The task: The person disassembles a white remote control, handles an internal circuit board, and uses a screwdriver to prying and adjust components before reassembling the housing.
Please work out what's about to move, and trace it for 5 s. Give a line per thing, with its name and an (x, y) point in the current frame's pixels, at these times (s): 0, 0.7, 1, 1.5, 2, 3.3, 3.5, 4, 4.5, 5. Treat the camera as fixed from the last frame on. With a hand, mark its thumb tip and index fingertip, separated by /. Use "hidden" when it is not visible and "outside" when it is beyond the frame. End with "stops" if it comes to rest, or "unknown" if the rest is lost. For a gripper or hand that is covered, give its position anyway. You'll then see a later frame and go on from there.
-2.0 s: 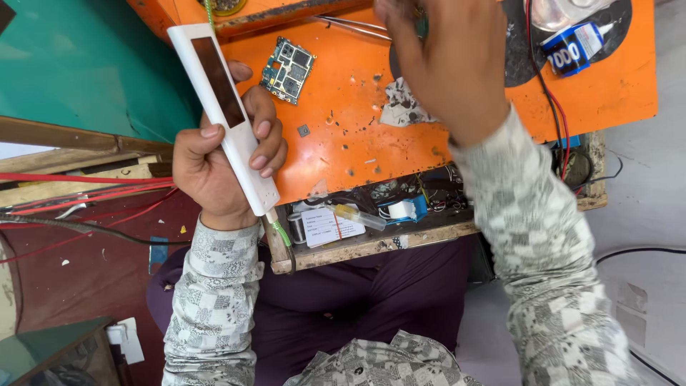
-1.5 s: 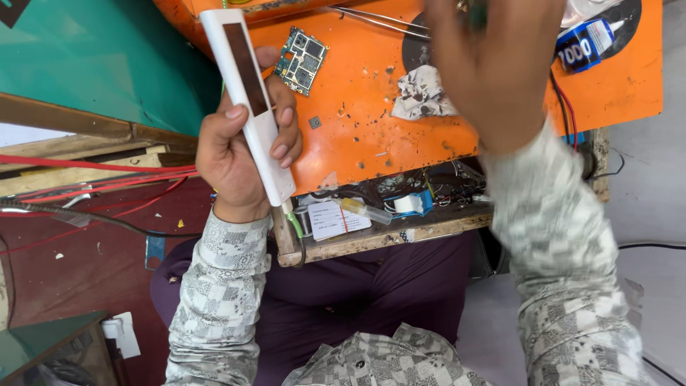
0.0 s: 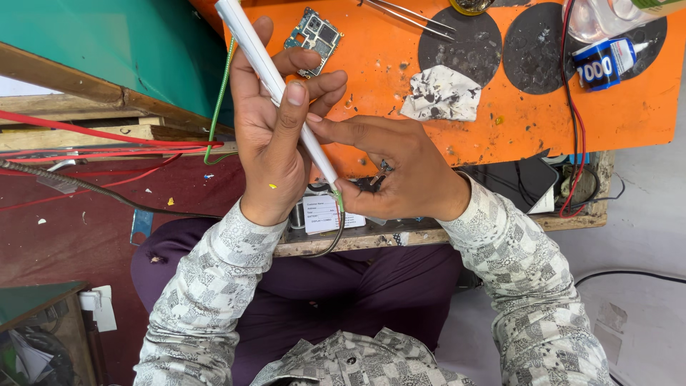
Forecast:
white remote control: (279, 91) (284, 92) (271, 99) (233, 97) (244, 109) (384, 67) (383, 68) (374, 74) (320, 101) (313, 98)
green-handled screwdriver: (382, 174) (389, 162) (380, 178) hidden hidden (397, 221) stops
dark braided charging cable with green-taped plug: (134, 204) (135, 205) (135, 202) (134, 199) (144, 204) (151, 169) stops
left hand: (297, 87)/(264, 33) (310, 97)/(274, 43) (269, 90)/(269, 37) (192, 85)/(249, 32) (190, 106)/(270, 79) (349, 182)/(353, 70) (352, 180)/(363, 74) (342, 170)/(363, 89) (355, 141)/(324, 54) (343, 129)/(311, 55)
right hand: (341, 185)/(312, 122) (343, 178)/(326, 125) (346, 185)/(330, 132) (370, 236)/(366, 220) (316, 236)/(320, 237) (371, 158)/(409, 45) (367, 153)/(409, 42) (361, 161)/(394, 51) (352, 189)/(344, 103) (359, 197)/(339, 105)

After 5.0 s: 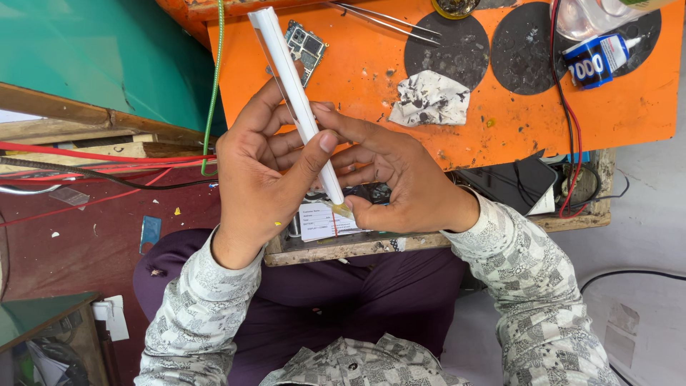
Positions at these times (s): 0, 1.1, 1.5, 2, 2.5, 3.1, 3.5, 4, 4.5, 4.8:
white remote control: (299, 107) (298, 100) (306, 104) (321, 109) (324, 103) (293, 92) (287, 91) (293, 91) (272, 97) (276, 95)
left hand: (330, 138)/(296, 65) (332, 140)/(294, 70) (339, 151)/(307, 83) (347, 154)/(314, 80) (337, 140)/(315, 86) (303, 118)/(292, 64) (299, 117)/(281, 62) (304, 119)/(287, 64) (281, 128)/(284, 71) (299, 133)/(278, 57)
right hand: (351, 204)/(325, 114) (346, 200)/(324, 117) (346, 191)/(328, 123) (343, 171)/(343, 125) (346, 164)/(351, 131) (344, 182)/(349, 178) (344, 179)/(348, 176) (342, 174)/(349, 171) (338, 187)/(333, 132) (360, 178)/(323, 141)

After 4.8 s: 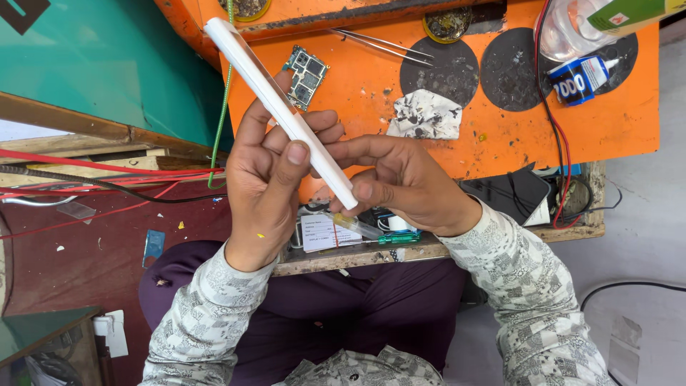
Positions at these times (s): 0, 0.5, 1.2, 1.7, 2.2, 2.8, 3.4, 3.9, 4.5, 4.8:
white remote control: (283, 114) (291, 112) (298, 114) (313, 118) (309, 121) (313, 154) (317, 157) (304, 152) (302, 117) (306, 112)
left hand: (303, 147)/(285, 79) (309, 141)/(280, 89) (322, 148)/(288, 93) (338, 161)/(303, 100) (339, 168)/(304, 108) (279, 205)/(239, 117) (285, 194)/(257, 138) (281, 178)/(244, 127) (324, 159)/(231, 72) (325, 158)/(239, 68)
right hand: (361, 189)/(326, 155) (360, 202)/(340, 163) (355, 204)/(347, 175) (353, 195)/(369, 191) (353, 195)/(358, 174) (353, 177)/(345, 134) (357, 175)/(346, 137) (354, 179)/(339, 139) (353, 173)/(336, 124) (351, 173)/(338, 126)

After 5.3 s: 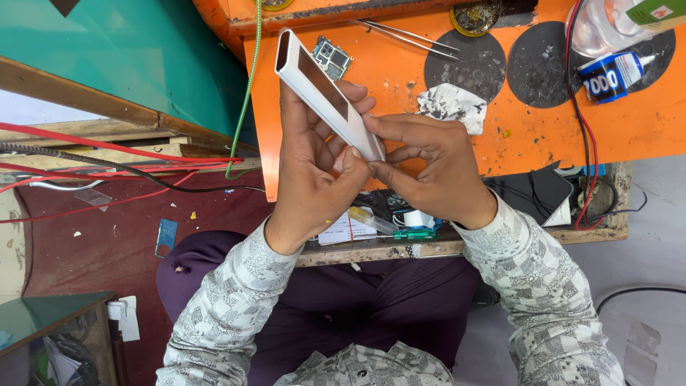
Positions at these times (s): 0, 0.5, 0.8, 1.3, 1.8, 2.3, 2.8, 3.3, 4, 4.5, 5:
white remote control: (330, 99) (320, 109) (320, 117) (367, 151) (333, 141) (350, 169) (355, 189) (339, 185) (337, 175) (345, 182) (331, 182)
left hand: (353, 159)/(298, 75) (346, 149)/(253, 61) (348, 160)/(261, 54) (385, 199)/(342, 103) (356, 178)/(286, 107) (382, 194)/(331, 162) (383, 195)/(351, 181) (364, 187)/(335, 170) (362, 179)/(340, 144) (370, 184)/(354, 158) (358, 180)/(331, 156)
right hand: (373, 165)/(366, 120) (372, 180)/(358, 132) (371, 180)/(364, 136) (390, 185)/(380, 109) (372, 188)/(357, 137) (375, 186)/(379, 163) (367, 196)/(380, 176) (352, 195)/(381, 183) (353, 191)/(376, 179) (359, 203)/(382, 189) (351, 188)/(370, 177)

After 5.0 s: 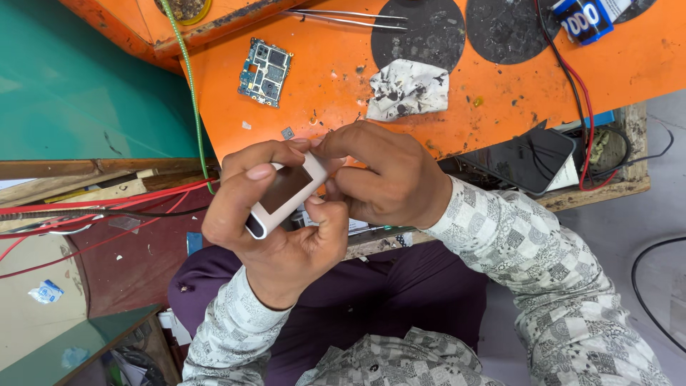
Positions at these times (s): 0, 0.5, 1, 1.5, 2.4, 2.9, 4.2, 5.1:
white remote control: (287, 190) (258, 167) (235, 139) (279, 134) (380, 104) (374, 117) (371, 147) (376, 133)
left hand: (314, 183)/(257, 173) (281, 167)/(208, 141) (232, 147)/(148, 91) (259, 151)/(185, 103) (327, 152)/(304, 116) (361, 166)/(340, 116) (391, 162)/(364, 108) (386, 145)/(379, 102)
right hand: (320, 188)/(336, 174) (319, 183)/(334, 167) (330, 176)/(343, 167) (339, 159)/(340, 103) (441, 101)/(451, 33) (403, 108)/(413, 34) (358, 202)/(377, 177) (373, 171)/(397, 169)

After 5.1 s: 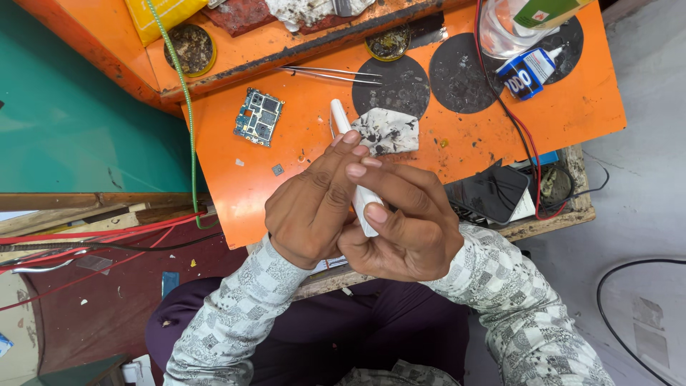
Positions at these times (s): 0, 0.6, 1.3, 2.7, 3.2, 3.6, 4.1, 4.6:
white remote control: (355, 172) (352, 149) (339, 138) (299, 164) (294, 165) (300, 166) (291, 157) (190, 132)
left hand: (364, 182)/(357, 146) (363, 168)/(349, 120) (326, 159)/(262, 95) (229, 201)/(200, 124) (235, 181)/(219, 124) (248, 179)/(227, 124) (287, 176)/(256, 113) (210, 122)/(204, 113)
right hand: (353, 205)/(374, 203) (345, 187)/(367, 172) (366, 174)/(385, 172) (331, 197)/(323, 157) (335, 194)/(328, 158) (342, 196)/(332, 159) (336, 195)/(323, 153) (490, 107)/(479, 94)

